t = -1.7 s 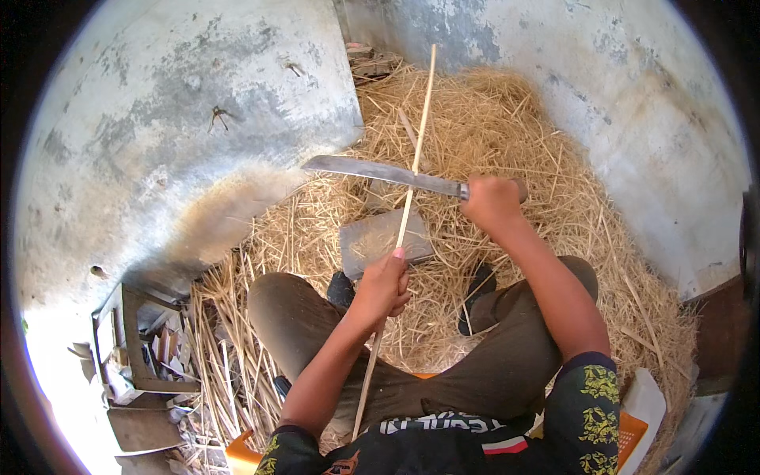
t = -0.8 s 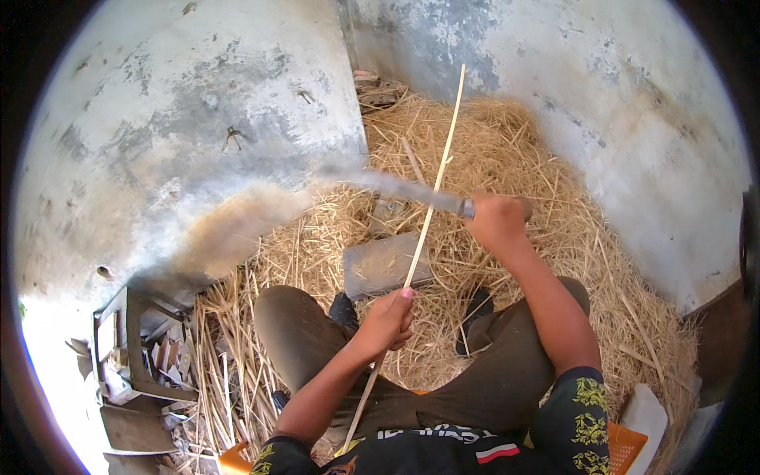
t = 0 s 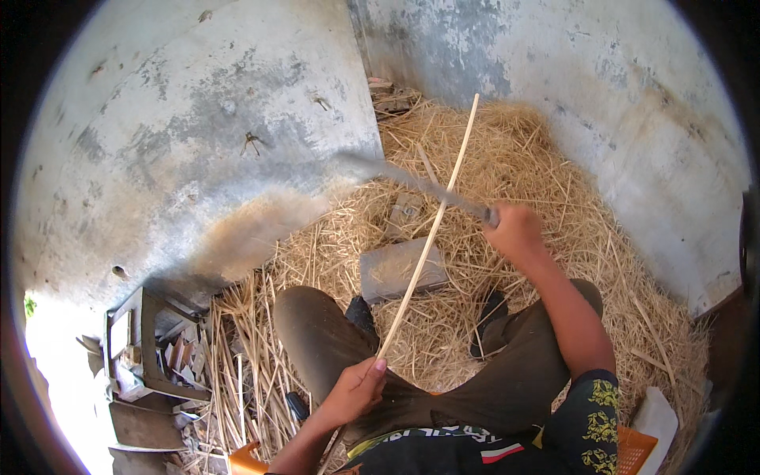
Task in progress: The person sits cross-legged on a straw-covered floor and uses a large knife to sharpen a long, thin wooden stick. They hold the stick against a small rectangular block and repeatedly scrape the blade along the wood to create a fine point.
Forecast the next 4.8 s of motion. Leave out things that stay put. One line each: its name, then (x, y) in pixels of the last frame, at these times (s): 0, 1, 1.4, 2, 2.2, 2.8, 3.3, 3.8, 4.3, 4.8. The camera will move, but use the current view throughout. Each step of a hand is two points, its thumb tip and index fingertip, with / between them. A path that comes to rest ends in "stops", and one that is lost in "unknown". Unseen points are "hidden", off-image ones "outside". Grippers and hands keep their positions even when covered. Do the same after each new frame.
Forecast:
large knife with curved wooden handle: (436, 190) (516, 146) (513, 128) (408, 209) (399, 227) (416, 214) (455, 152) (446, 173) (401, 242) (402, 248)
long thin wooden stick: (413, 283) (472, 275) (422, 240) (401, 257) (410, 250) (411, 277) (417, 285) (409, 282) (405, 253) (406, 248)
left hand: (381, 363)/(381, 382) (383, 415)/(373, 421) (378, 381)/(384, 398) (384, 369)/(382, 392) (382, 371)/(384, 394) (371, 396)/(371, 420) (371, 410)/(374, 427) (382, 393)/(376, 406) (378, 366)/(373, 380) (381, 352)/(376, 367)
right hand: (488, 225)/(496, 223) (518, 192)/(522, 203) (515, 198)/(521, 214) (473, 229)/(480, 224) (465, 225)/(474, 222) (475, 232)/(483, 232) (493, 204)/(503, 211) (485, 215)/(495, 216) (466, 250)/(471, 245) (461, 241)/(467, 236)

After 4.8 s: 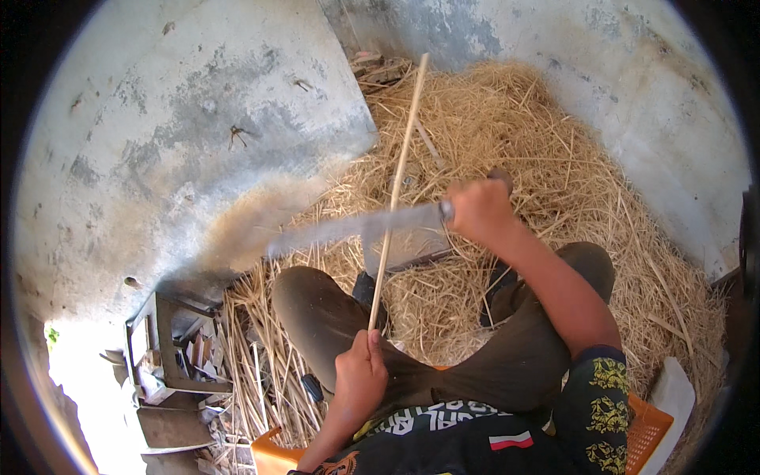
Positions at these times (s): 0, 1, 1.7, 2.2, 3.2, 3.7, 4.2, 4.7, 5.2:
large knife with curved wooden handle: (389, 221) (383, 246) (416, 146) (509, 114) (399, 207) (505, 101) (425, 147) (392, 192) (417, 179)
long thin wooden stick: (391, 220) (389, 251) (405, 227) (422, 246) (410, 244) (431, 250) (409, 247) (404, 250) (412, 252)
left hand: (373, 330)/(371, 345) (375, 346)/(377, 364) (371, 363)/(367, 372) (376, 378)/(374, 387) (413, 237)/(419, 257) (429, 260)/(432, 280) (408, 239)/(411, 261) (403, 246)/(408, 267) (412, 249)/(423, 273)
right hand: (452, 207)/(457, 202) (447, 229)/(453, 225) (477, 182)/(486, 184) (483, 137)/(467, 153) (460, 205)/(463, 198) (518, 125)/(527, 129) (477, 164)/(484, 161) (450, 200)/(456, 192) (468, 173)/(473, 167)

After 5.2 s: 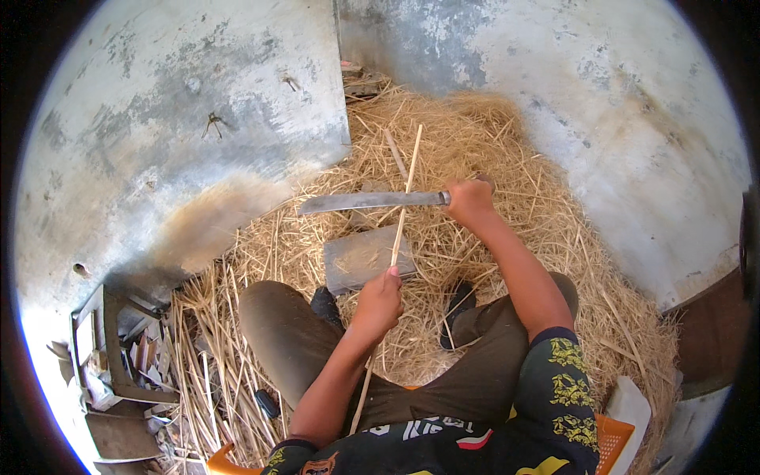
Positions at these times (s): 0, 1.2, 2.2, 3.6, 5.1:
large knife with curved wooden handle: (397, 198) (508, 137) (399, 242) (417, 195) (425, 208)
long thin wooden stick: (392, 273) (437, 278) (423, 275) (407, 271) (415, 280)
left hand: (393, 270)/(401, 295) (434, 289)/(434, 309) (418, 276)/(420, 299) (409, 271)/(411, 288) (419, 281)/(416, 293)
right hand: (449, 199)/(455, 194) (519, 183)/(525, 189) (466, 236)/(469, 230) (472, 207)/(474, 203) (479, 218)/(485, 213)

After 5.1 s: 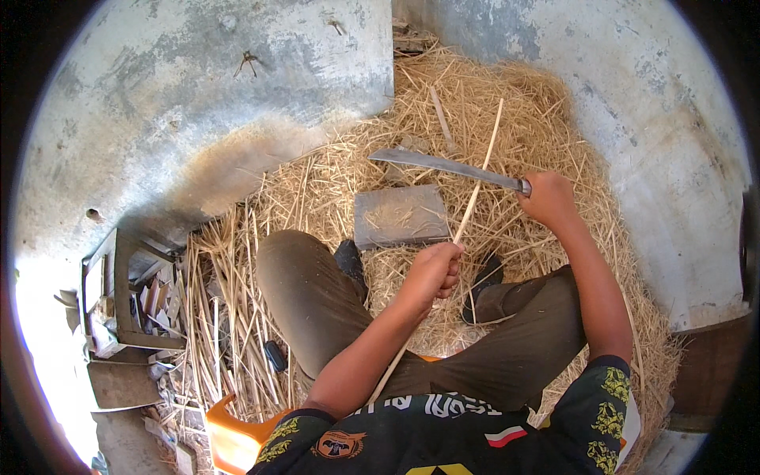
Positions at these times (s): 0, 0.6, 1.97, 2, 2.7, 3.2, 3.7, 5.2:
large knife with curved wooden handle: (469, 171) (468, 173) (469, 171) (469, 171) (468, 171) (454, 190) (498, 137) (586, 151)
right hand: (524, 191)/(531, 188) (522, 192)/(530, 190) (524, 190)/(529, 187) (523, 189)/(529, 187) (524, 191)/(530, 186) (516, 188)/(524, 186) (542, 169)/(548, 171) (583, 172)/(589, 177)

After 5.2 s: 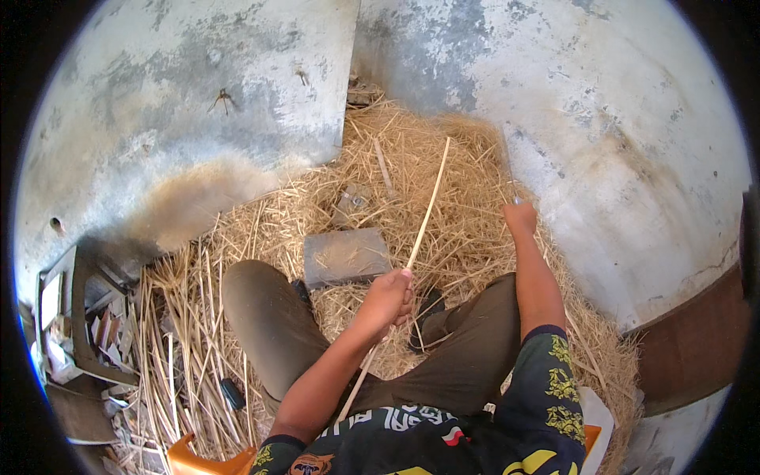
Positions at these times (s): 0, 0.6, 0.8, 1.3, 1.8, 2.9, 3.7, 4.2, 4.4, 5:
large knife with curved wooden handle: (513, 186) (446, 170) (407, 195) (421, 189) (508, 145) (399, 206) (526, 176) (486, 173) (466, 182) (489, 183)
long thin wooden stick: (406, 277) (392, 282) (388, 275) (411, 275) (412, 268) (402, 261) (171, 180) (277, 250) (338, 236) (410, 236)
left hand: (411, 269)/(412, 287) (399, 257)/(402, 273) (392, 255)/(391, 277) (408, 265)/(402, 291) (406, 265)/(398, 290) (398, 259)/(394, 283) (144, 62)/(163, 96) (243, 247)/(281, 231) (305, 246)/(330, 225) (387, 240)/(410, 223)
right hand: (511, 205)/(517, 208) (482, 202)/(488, 202) (455, 216)/(459, 213) (469, 209)/(476, 211) (504, 194)/(506, 206) (453, 213)/(460, 210) (506, 190)/(507, 198) (465, 185)/(462, 204) (451, 192)/(444, 214) (466, 186)/(462, 200)

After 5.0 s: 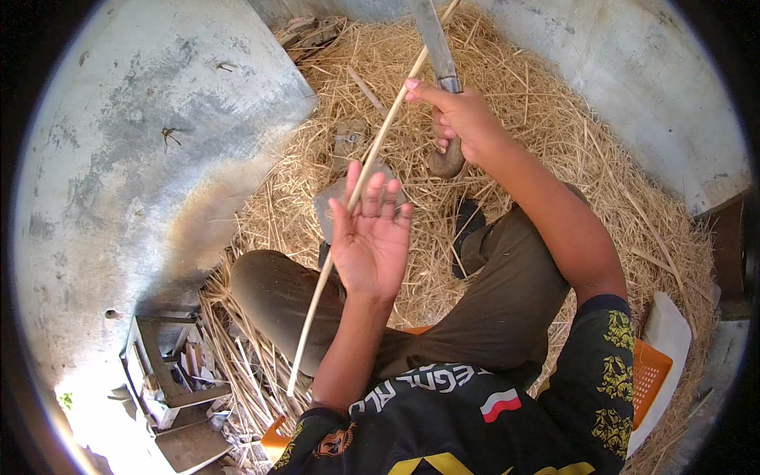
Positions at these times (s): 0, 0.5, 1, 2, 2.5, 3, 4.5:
large knife with curved wooden handle: (444, 69) (517, 43) (494, 57) (359, 98) (368, 79) (365, 111) (344, 175)
long thin wooden stick: (362, 180) (416, 172) (416, 126) (352, 129) (357, 112) (353, 117) (341, 136)
left hand: (332, 201)/(358, 165) (369, 301)/(338, 268) (373, 261)/(370, 291) (363, 200)/(367, 232) (367, 208)/(371, 244) (372, 215)/(375, 248) (362, 206)/(369, 240)
right hand: (412, 87)/(421, 105) (481, 56)/(486, 65) (479, 65)/(491, 71) (428, 107)/(434, 103) (438, 98)/(448, 97) (428, 122)/(437, 115) (409, 149)/(418, 143)

